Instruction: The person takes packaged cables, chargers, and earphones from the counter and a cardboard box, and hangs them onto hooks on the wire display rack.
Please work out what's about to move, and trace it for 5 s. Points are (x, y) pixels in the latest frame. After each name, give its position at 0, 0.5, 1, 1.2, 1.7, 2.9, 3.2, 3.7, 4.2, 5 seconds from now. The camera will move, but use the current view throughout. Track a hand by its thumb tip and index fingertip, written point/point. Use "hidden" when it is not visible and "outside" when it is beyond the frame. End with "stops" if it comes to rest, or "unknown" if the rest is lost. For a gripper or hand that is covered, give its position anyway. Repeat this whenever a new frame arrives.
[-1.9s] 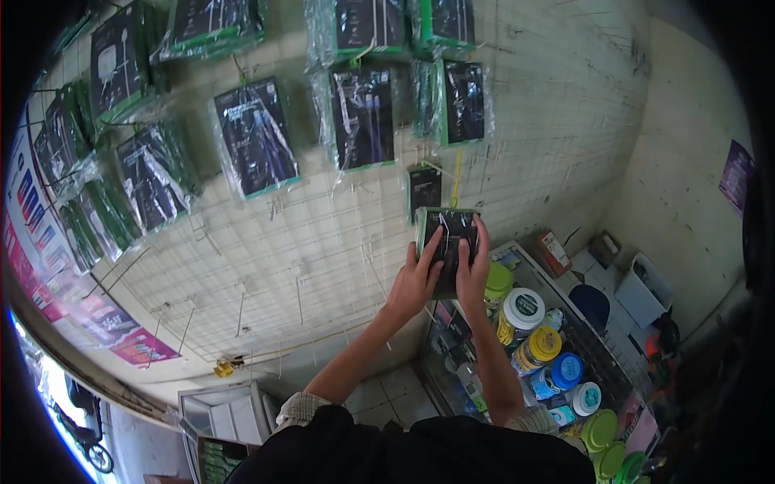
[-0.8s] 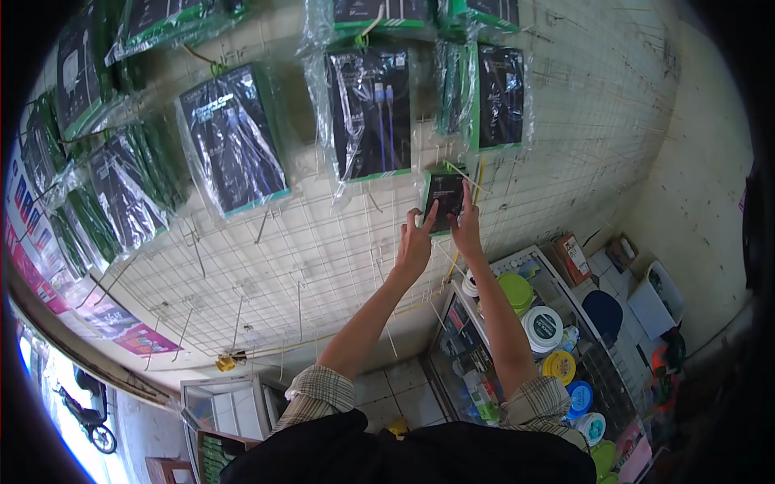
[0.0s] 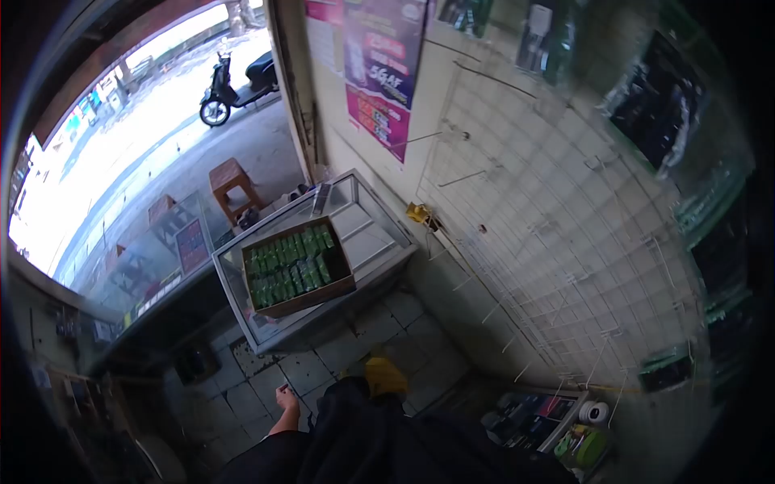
black and green cable package: (323, 269) (323, 269) (325, 263) (323, 256) (381, 231) (631, 443) (652, 429) (658, 394) (665, 378) (666, 376)
left hand: (286, 387)/(286, 385) (312, 305)/(313, 300) (324, 284)/(323, 276) (324, 274)/(324, 264) (383, 272)/(382, 237) (634, 440)/(667, 416) (655, 428)/(683, 411) (659, 399)/(683, 385) (641, 386)/(667, 380) (277, 376)/(277, 371)
right hand: (453, 434)/(454, 432) (362, 290)/(364, 289) (325, 279)/(333, 272) (331, 268)/(335, 260) (383, 247)/(395, 239) (649, 455)/(662, 451) (669, 439)/(680, 434) (675, 404)/(686, 401) (671, 391)/(685, 393) (447, 400)/(447, 399)

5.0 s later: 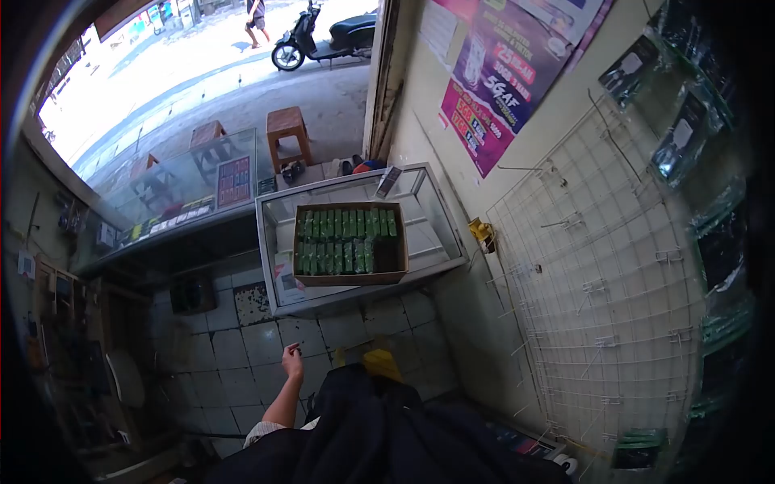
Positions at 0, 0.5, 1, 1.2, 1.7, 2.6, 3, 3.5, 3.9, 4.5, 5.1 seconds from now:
black and green cable package: (368, 257) (368, 257) (375, 254) (381, 245) (485, 279) (601, 454) outside outside (615, 481) (631, 450) (634, 453)
left hand: (293, 348)/(295, 342) (359, 270)/(360, 264) (370, 267)/(372, 264) (383, 261)/(381, 250) (483, 287)/(483, 245) (599, 463)/(605, 448) outside/(632, 473) outside/(638, 481) outside/(637, 478) (609, 461)/(633, 463) (345, 336)/(349, 331)
right hand: (441, 413)/(440, 412) (382, 269)/(388, 264) (375, 267)/(383, 262) (391, 256)/(396, 247) (511, 297)/(520, 281) (582, 461)/(608, 467) outside unknown

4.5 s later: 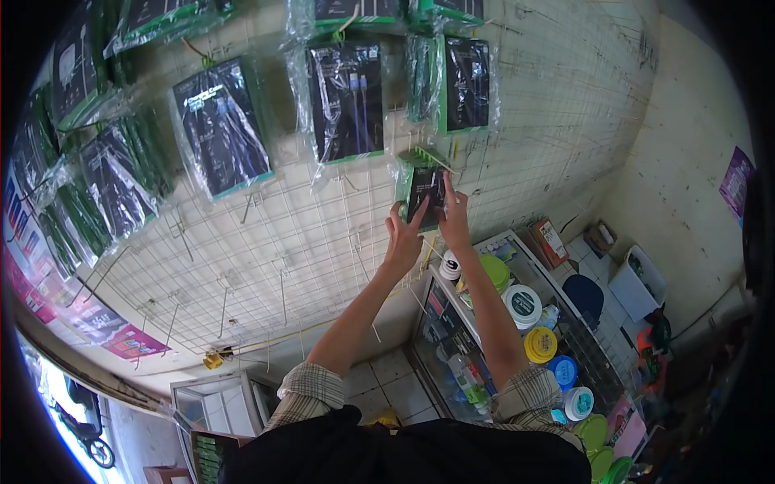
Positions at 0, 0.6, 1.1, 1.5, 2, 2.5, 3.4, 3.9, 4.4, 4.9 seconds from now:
black and green cable package: (234, 468) (234, 468) (234, 468) (234, 468) (219, 459) (177, 406) (396, 330) (461, 257) (451, 227) (435, 207)
left hand: (420, 239)/(427, 202) outside outside (242, 480)/(229, 476) (228, 467)/(211, 460) (208, 434)/(166, 412) (379, 344)/(375, 316) (437, 265)/(444, 231) (434, 229)/(439, 199) (417, 224)/(424, 189)
right hand: (437, 208)/(446, 177) (413, 425)/(409, 427) (255, 441)/(253, 442) (241, 471)/(233, 459) (226, 456)/(221, 449) (180, 409)/(186, 403) (406, 319)/(430, 281) (476, 238)/(491, 213) (468, 205)/(478, 187) (442, 193)/(454, 173)

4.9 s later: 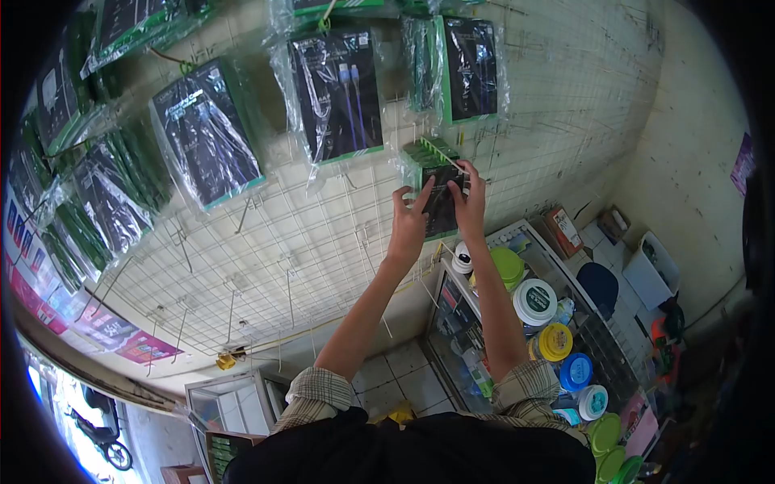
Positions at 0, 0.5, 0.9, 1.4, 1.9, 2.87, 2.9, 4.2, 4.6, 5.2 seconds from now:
black and green cable package: (250, 475) (250, 475) (250, 475) (250, 475) (249, 474) (194, 445) (192, 441) (374, 263) (361, 228) (342, 209)
left hand: (424, 217)/(430, 180) (328, 416)/(326, 409) outside outside outside (208, 452)/(190, 451) (205, 450)/(188, 448) (365, 270)/(335, 232) (355, 235)/(329, 202) (348, 245)/(327, 210)
right hand: (450, 183)/(462, 161) (416, 388)/(409, 385) (440, 407)/(439, 408) (303, 425)/(301, 425) (255, 478)/(241, 470) (191, 449)/(190, 439) (189, 446)/(187, 435) (385, 254)/(401, 211) (365, 215)/(376, 184) (355, 215)/(366, 183)

